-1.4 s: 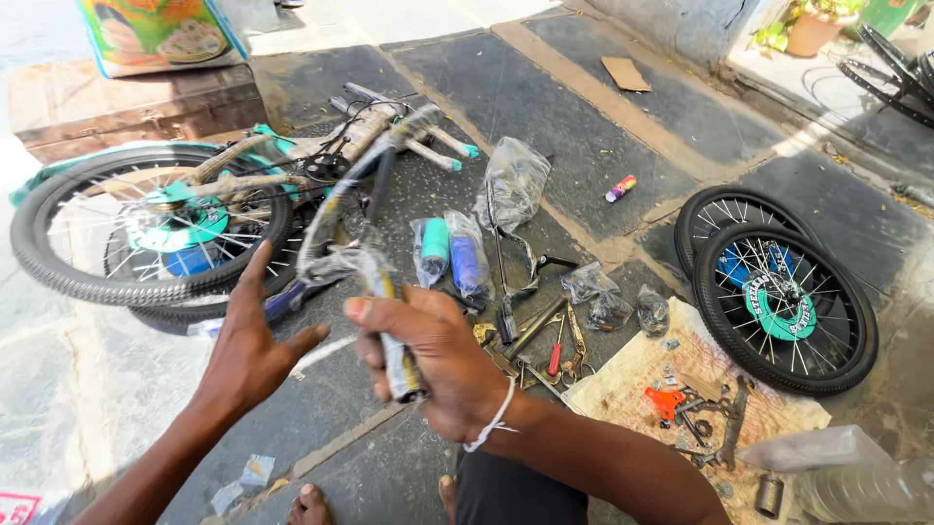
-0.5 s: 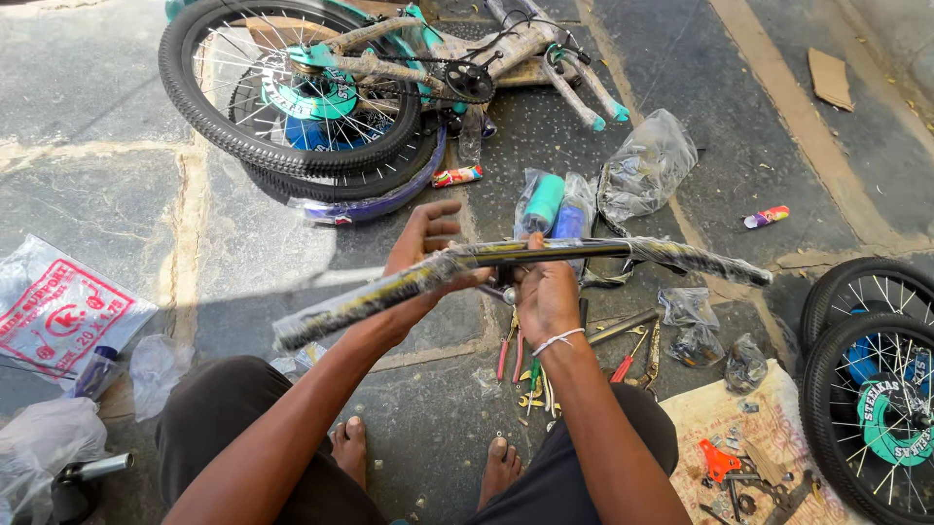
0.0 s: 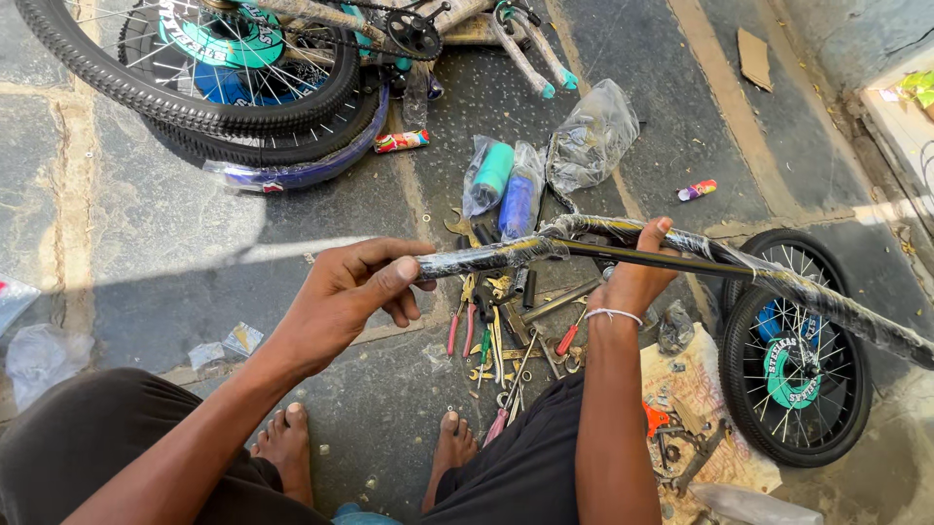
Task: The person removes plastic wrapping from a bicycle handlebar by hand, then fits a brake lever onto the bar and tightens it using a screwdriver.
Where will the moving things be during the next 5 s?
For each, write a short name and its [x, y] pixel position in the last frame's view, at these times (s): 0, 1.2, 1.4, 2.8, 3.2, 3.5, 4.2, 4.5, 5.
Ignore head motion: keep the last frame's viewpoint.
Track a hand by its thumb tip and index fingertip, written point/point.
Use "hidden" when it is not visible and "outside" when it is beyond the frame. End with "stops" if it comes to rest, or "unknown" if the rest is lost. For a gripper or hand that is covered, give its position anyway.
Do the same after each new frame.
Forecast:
black bicycle handlebar: [642, 248] [614, 314] [626, 303] [640, 260] [616, 268] [616, 277] [650, 290] [668, 294] [652, 292]
left hand: [407, 268]/[431, 263] [411, 289]/[409, 293] [398, 286]/[403, 286] [345, 252]/[329, 190] [372, 234]/[379, 210] [384, 236]/[376, 230] [432, 318]/[398, 295] [443, 357]/[419, 327] [451, 410]/[407, 377]
right hand: [670, 217]/[646, 230] [651, 251]/[618, 240] [655, 247]/[609, 240] [639, 234]/[626, 245] [629, 237]/[621, 242] [628, 238]/[623, 243] [682, 233]/[663, 252] [678, 234]/[659, 252] [644, 242]/[643, 253]

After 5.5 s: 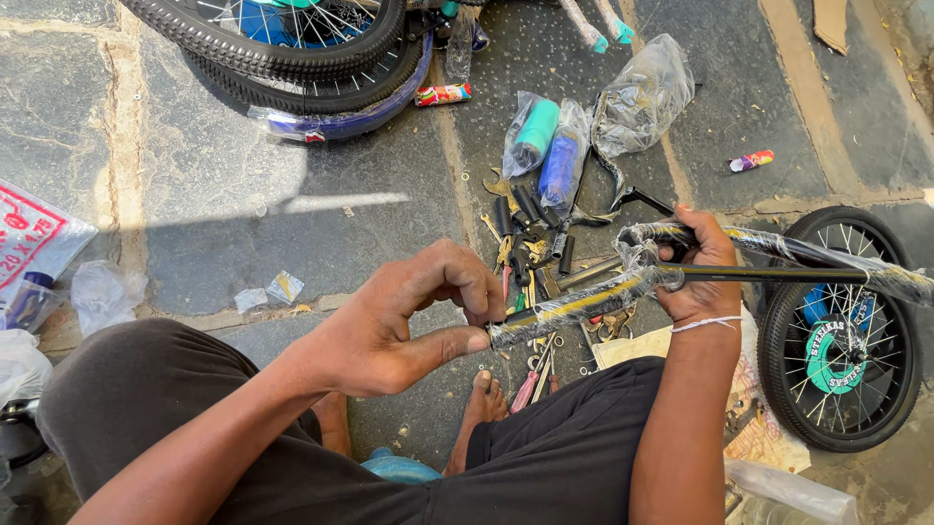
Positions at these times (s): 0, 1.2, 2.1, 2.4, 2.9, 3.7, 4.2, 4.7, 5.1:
black bicycle handlebar: [712, 260] [707, 278] [706, 246] [677, 237] [633, 185] [588, 196] [596, 177] [634, 199] [639, 195]
left hand: [483, 343]/[476, 304] [442, 266]/[488, 215] [454, 154]/[479, 171] [458, 139]/[463, 168] [458, 269]/[502, 204] [415, 120]/[430, 108] [504, 104]/[509, 91] [503, 271]/[498, 266] [498, 220]/[478, 179]
right hand: [686, 207]/[684, 219] [746, 216]/[728, 228] [723, 208]/[704, 228] [685, 200]/[672, 213] [641, 171]/[623, 190] [562, 177]/[529, 208] [545, 167]/[521, 196] [618, 183]/[615, 201] [616, 184]/[592, 207]

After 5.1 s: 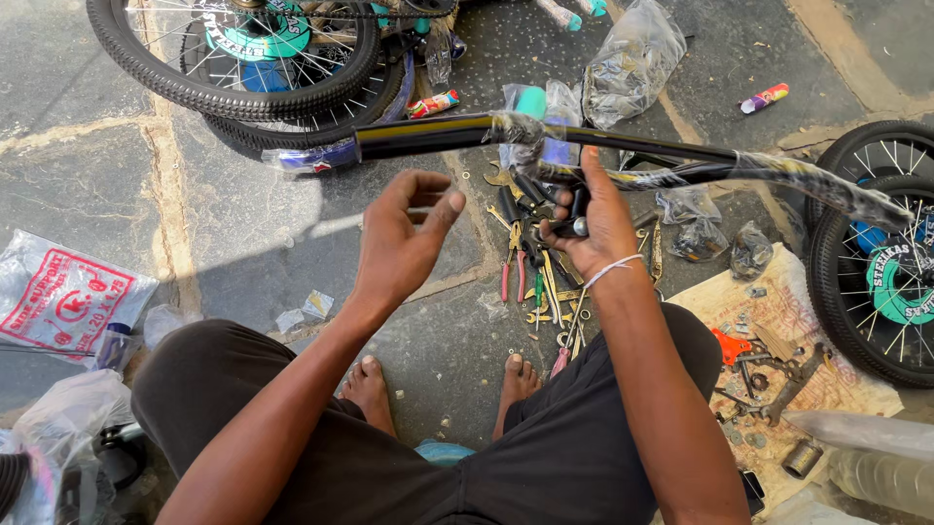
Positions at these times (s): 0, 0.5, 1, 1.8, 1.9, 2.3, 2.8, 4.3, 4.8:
black bicycle handlebar: [620, 156] [465, 140] [291, 123] [269, 177] [260, 186] [234, 150] [264, 155] [307, 206] [298, 173]
left hand: [465, 211]/[445, 177] [439, 178]/[454, 209] [295, 137]/[304, 156] [254, 152]/[266, 164] [248, 154]/[261, 168] [222, 151]/[216, 165] [257, 162]/[248, 177] [296, 152]/[295, 176] [304, 170]/[300, 184]
right hand: [592, 150]/[576, 179] [480, 175]/[451, 212] [592, 179]/[638, 114] [561, 200]/[551, 203] [554, 214]/[549, 218] [498, 257]/[500, 269] [537, 240]/[568, 158] [622, 176]/[603, 189] [609, 169]/[593, 154]

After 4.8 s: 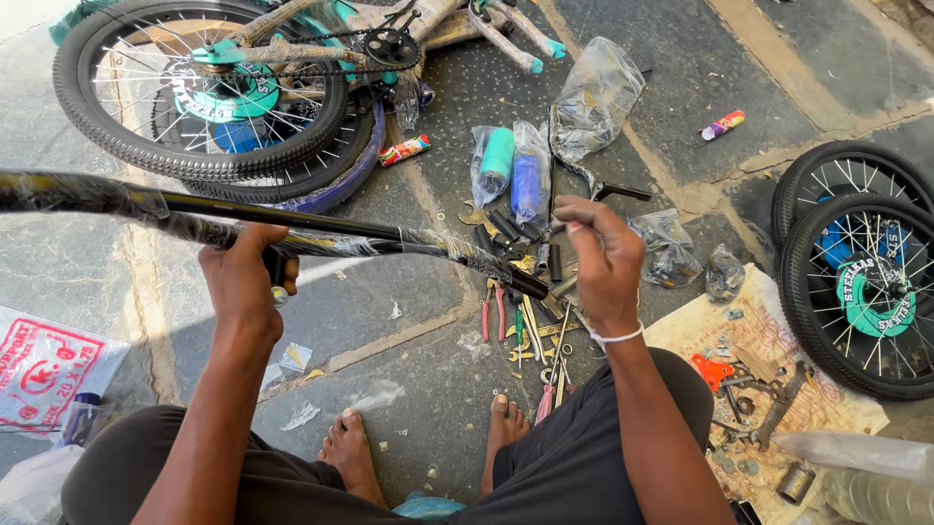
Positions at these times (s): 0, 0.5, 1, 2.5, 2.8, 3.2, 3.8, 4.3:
black bicycle handlebar: [270, 229] [238, 246] [211, 390] [326, 439] [332, 443] [330, 439] [318, 445] [316, 440]
left hand: [276, 226]/[273, 239] [259, 253]/[268, 270] [211, 360]/[222, 373] [326, 446]/[334, 451] [332, 449]/[337, 454] [334, 442]/[340, 448] [328, 433]/[331, 442] [340, 439]/[345, 445]
right hand: [573, 220]/[558, 206] [500, 269]/[494, 253] [449, 347]/[470, 368] [717, 519]/outside [719, 524]/outside [632, 464]/[658, 467] [522, 441]/[537, 392] [521, 363]/[530, 329]

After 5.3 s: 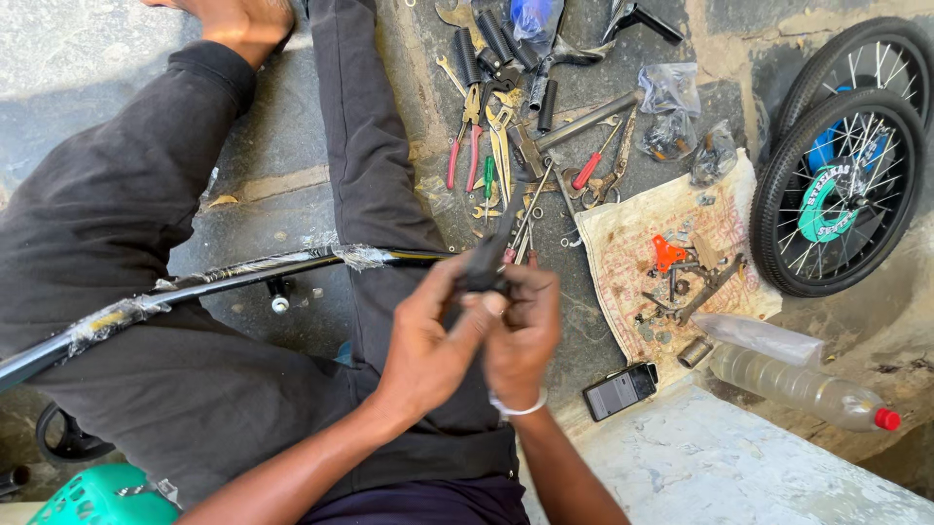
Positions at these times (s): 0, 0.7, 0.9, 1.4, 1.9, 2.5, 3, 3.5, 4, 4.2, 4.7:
black brake lever: [486, 265] [290, 277] [277, 282] [313, 266] [322, 314] [330, 335] [338, 330] [346, 327] [431, 356] [438, 375] [304, 267]
red-handled screwdriver: [593, 163] [583, 165] [586, 168] [555, 294] [399, 421] [390, 442] [407, 441] [394, 453] [458, 457] [469, 458] [546, 273]
left hand: [490, 298]/[484, 259] [286, 321]/[269, 299] [277, 322]/[260, 297] [291, 310]/[269, 279] [320, 340]/[256, 324] [294, 371]/[231, 372] [296, 369]/[242, 363] [310, 366]/[257, 357] [329, 419]/[281, 398] [334, 440]/[272, 404] [187, 280]/[258, 305]
right hand: [470, 292]/[495, 260] [569, 182]/[579, 175] [570, 171]/[590, 165] [561, 274]/[546, 265] [400, 442]/[405, 394] [408, 441]/[400, 411] [397, 458]/[401, 419] [401, 434]/[387, 434] [467, 439]/[439, 422] [482, 426]/[454, 429] [545, 255]/[540, 268]

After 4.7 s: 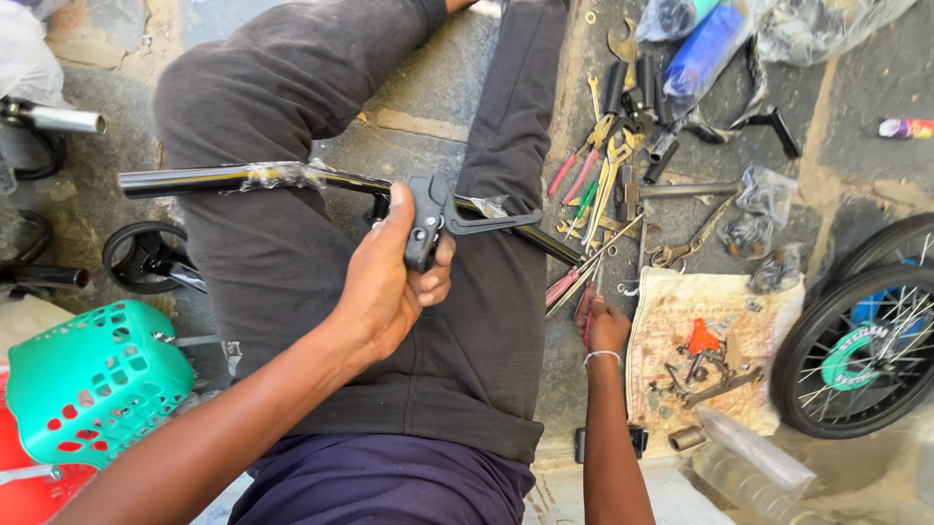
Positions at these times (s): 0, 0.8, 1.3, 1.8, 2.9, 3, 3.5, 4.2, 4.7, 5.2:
black bicycle handlebar: [372, 187] [372, 187] [367, 201] [358, 209] [360, 204] [365, 207] [365, 199] [381, 215] [356, 214] [334, 228]
black brake lever: [442, 216] [495, 303] [574, 272] [604, 264] [539, 268] [536, 267] [558, 260] [518, 349] [506, 274] [500, 281]
red-handled screwdriver: [590, 309] [562, 310] stops
left hand: [392, 187]/[429, 232] [531, 257]/[554, 256] [468, 233]/[458, 206] [468, 230]/[440, 220] [473, 241]/[442, 224] [468, 239]/[458, 209] [383, 168]/[377, 180] [452, 182]/[428, 201] [385, 190]/[371, 205] [363, 176]/[367, 193]
right hand: [596, 293]/[585, 303] [522, 306]/[545, 277] [607, 264]/[573, 260] [602, 251]/[578, 256] [609, 258]/[563, 270] [626, 256]/[582, 273] [567, 295]/[572, 215] [556, 406]/[522, 309] [531, 284]/[572, 207] [634, 124]/[644, 119]

